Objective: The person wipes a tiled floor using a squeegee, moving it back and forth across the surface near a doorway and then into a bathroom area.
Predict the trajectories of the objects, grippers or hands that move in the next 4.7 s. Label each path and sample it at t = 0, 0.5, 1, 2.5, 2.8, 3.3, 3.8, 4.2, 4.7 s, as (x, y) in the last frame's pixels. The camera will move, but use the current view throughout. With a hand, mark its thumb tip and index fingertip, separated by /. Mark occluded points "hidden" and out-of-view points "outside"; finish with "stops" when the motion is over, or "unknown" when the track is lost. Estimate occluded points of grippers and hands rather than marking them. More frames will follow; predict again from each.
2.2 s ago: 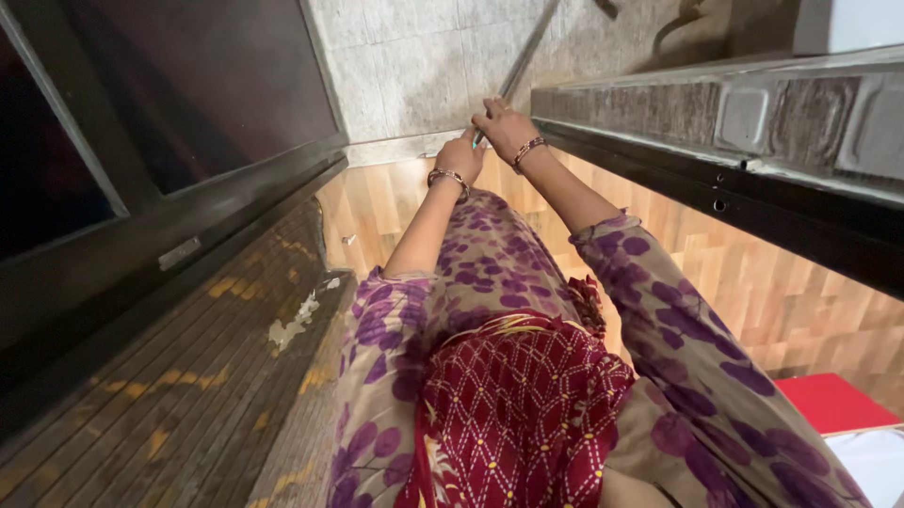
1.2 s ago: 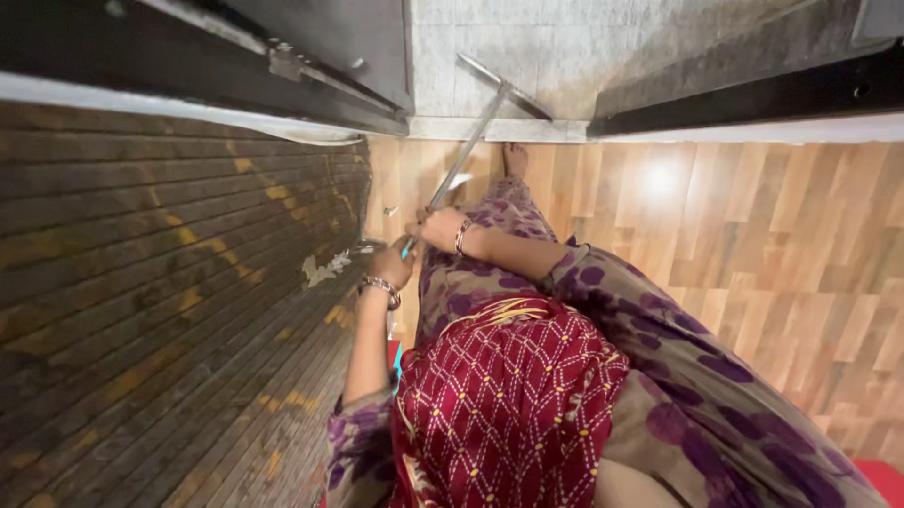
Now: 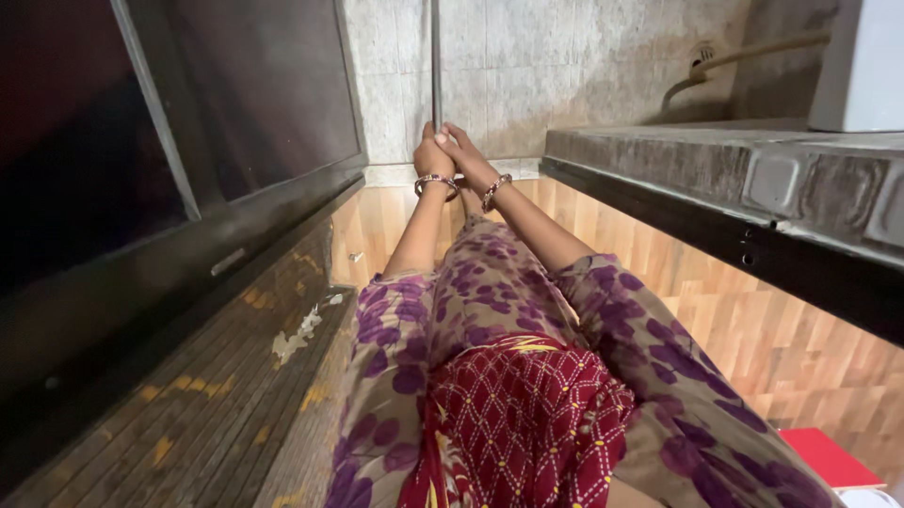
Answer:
metal floor squeegee with turquoise grip: (436, 59) (423, 96) (407, 209) (470, 85) (460, 115) (423, 255) (408, 290) (414, 162) (437, 95)
left hand: (442, 133)/(434, 123) (434, 192)/(429, 185) (408, 308)/(403, 298) (476, 176)/(466, 168) (460, 218)/(450, 208) (409, 352)/(401, 335) (399, 387)/(392, 372) (429, 241)/(426, 238) (467, 190)/(455, 185)
right hand: (445, 140)/(449, 129) (425, 199)/(431, 180) (410, 311)/(412, 293) (478, 175)/(459, 159) (456, 216)/(447, 206) (411, 340)/(408, 331) (411, 365)/(397, 350) (428, 249)/(427, 239) (454, 176)/(454, 190)

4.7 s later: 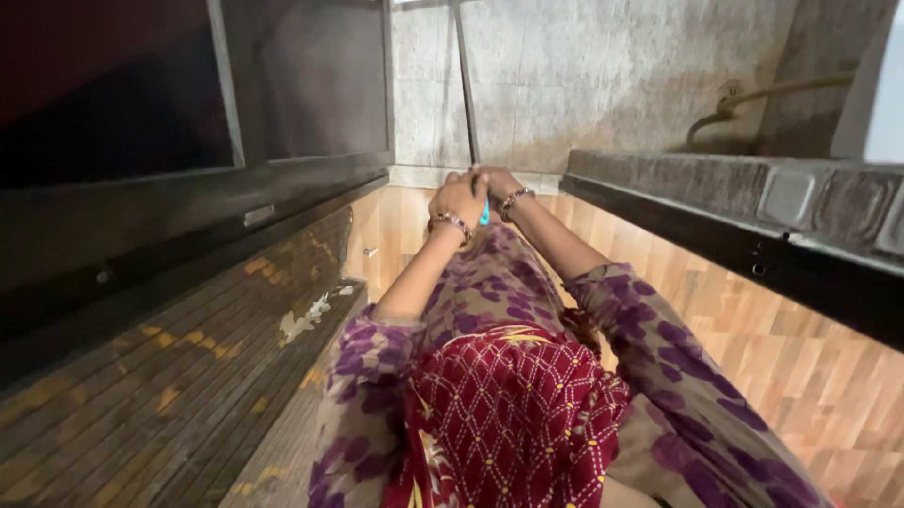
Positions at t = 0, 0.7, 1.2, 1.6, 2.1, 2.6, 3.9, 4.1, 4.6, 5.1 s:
metal floor squeegee with turquoise grip: (466, 87) (482, 225) (476, 220) (491, 73) (519, 78) (521, 152) (497, 53) (485, 47) (471, 98) (455, 204)
left hand: (485, 176)/(474, 173) (478, 315)/(487, 304) (485, 312)/(496, 302) (528, 168)/(524, 155) (548, 162)/(542, 171) (544, 261)/(545, 278) (512, 126)/(512, 123) (504, 109)/(506, 105) (507, 204)/(505, 203) (498, 308)/(495, 324)
right hand: (473, 168)/(472, 183) (503, 349)/(503, 348) (485, 366)/(497, 356) (499, 165)/(505, 158) (534, 177)/(540, 163) (539, 278)/(539, 260) (501, 136)/(508, 116) (497, 119)/(500, 101) (492, 219)/(494, 202) (475, 331)/(479, 309)

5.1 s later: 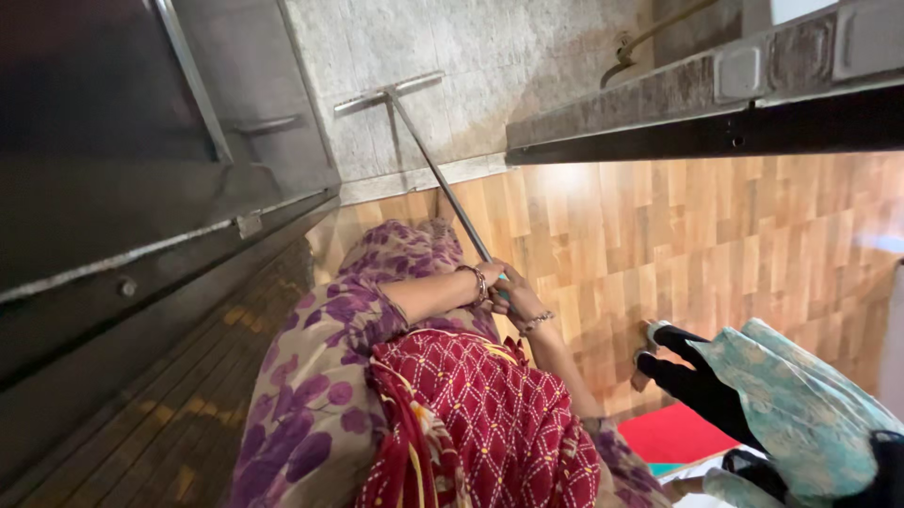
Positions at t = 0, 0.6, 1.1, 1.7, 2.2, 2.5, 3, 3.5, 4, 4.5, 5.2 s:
metal floor squeegee with turquoise grip: (434, 169) (457, 122) (502, 24) (477, 103) (465, 190) (464, 183) (426, 40) (427, 70) (439, 179) (469, 207) (548, 28)
left hand: (503, 263)/(503, 281) (523, 221)/(527, 240) (531, 102)/(515, 89) (507, 203)/(500, 210) (520, 287)/(519, 300) (525, 285)/(531, 297) (486, 121)/(494, 140) (495, 159)/(499, 170) (528, 271)/(535, 286) (544, 296)/(535, 314) (566, 117)/(559, 109)
right hand: (495, 281)/(490, 262) (512, 230)/(507, 213) (525, 103)/(518, 96) (502, 215)/(498, 197) (501, 298)/(497, 284) (506, 295)/(505, 281) (480, 131)/(475, 117) (490, 173)/(486, 155) (517, 285)/(512, 264) (533, 319)/(527, 308) (556, 119)/(551, 105)

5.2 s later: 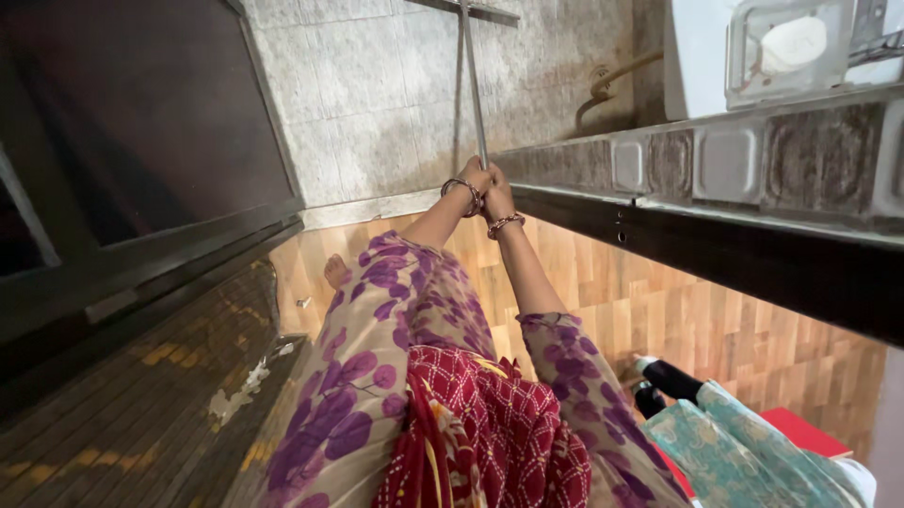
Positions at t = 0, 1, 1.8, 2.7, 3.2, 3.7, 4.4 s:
metal floor squeegee with turquoise grip: (473, 85) (384, 257) (480, 128) (436, 171) (368, 230) (369, 120) (357, 109)
left hand: (493, 173)/(490, 163) (411, 333)/(396, 334) (482, 196)/(481, 219) (414, 242)/(417, 250) (383, 290)/(382, 304) (394, 216)/(399, 220) (406, 207)/(412, 212)
right hand: (482, 175)/(479, 159) (376, 359)/(376, 348) (466, 211)/(466, 200) (396, 251)/(411, 230) (356, 316)/(361, 294) (377, 231)/(388, 207) (389, 222)/(396, 194)

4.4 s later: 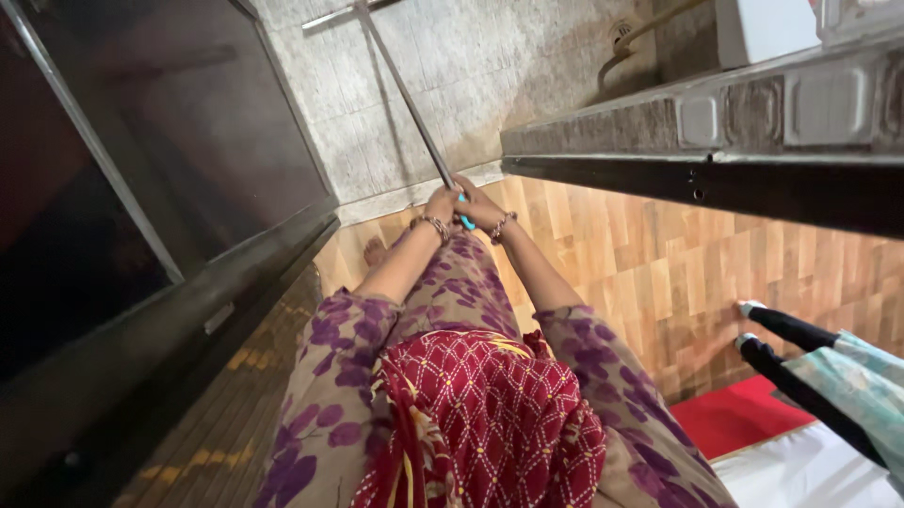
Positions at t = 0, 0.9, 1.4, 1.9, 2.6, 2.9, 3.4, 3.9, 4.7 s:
metal floor squeegee with turquoise grip: (404, 93) (407, 231) (383, 109) (389, 117) (420, 235) (412, 221) (411, 113) (412, 137) (442, 216)
left hand: (459, 186)/(465, 191) (481, 304)/(490, 320) (430, 161)/(441, 174) (441, 183)/(448, 196) (502, 285)/(510, 302) (493, 285)/(500, 297) (444, 146)/(454, 160) (464, 210)/(472, 224) (519, 300)/(503, 322)
right hand: (448, 202)/(449, 174) (458, 327)/(459, 296) (419, 179)/(419, 153) (429, 201)/(428, 183) (482, 320)/(471, 300) (470, 317)/(461, 296) (432, 168)/(431, 143) (452, 235)/(447, 210) (502, 316)/(498, 314)

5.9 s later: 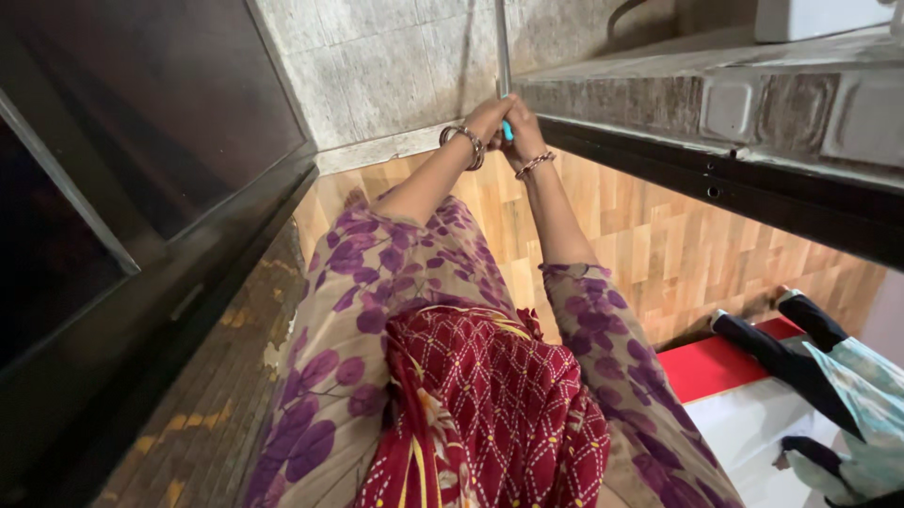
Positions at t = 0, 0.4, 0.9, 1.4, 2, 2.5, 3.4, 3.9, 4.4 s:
metal floor squeegee with turquoise grip: (503, 51) (464, 89) (432, 195) (445, 135) (480, 71) (478, 177) (408, 159) (413, 132) (425, 206)
left hand: (512, 95)/(513, 119) (465, 175)/(468, 196) (481, 285)/(479, 303) (485, 216)/(487, 234) (498, 159)/(501, 179) (504, 267)/(504, 284) (460, 223)/(468, 239) (441, 172)/(448, 177) (482, 292)/(484, 305)
right hand: (506, 102)/(501, 105) (460, 183)/(456, 185) (451, 313)/(451, 315) (472, 248)/(468, 240) (499, 179)/(495, 158) (491, 285)/(490, 279) (447, 248)/(444, 242) (435, 195)/(433, 187) (472, 313)/(469, 297)

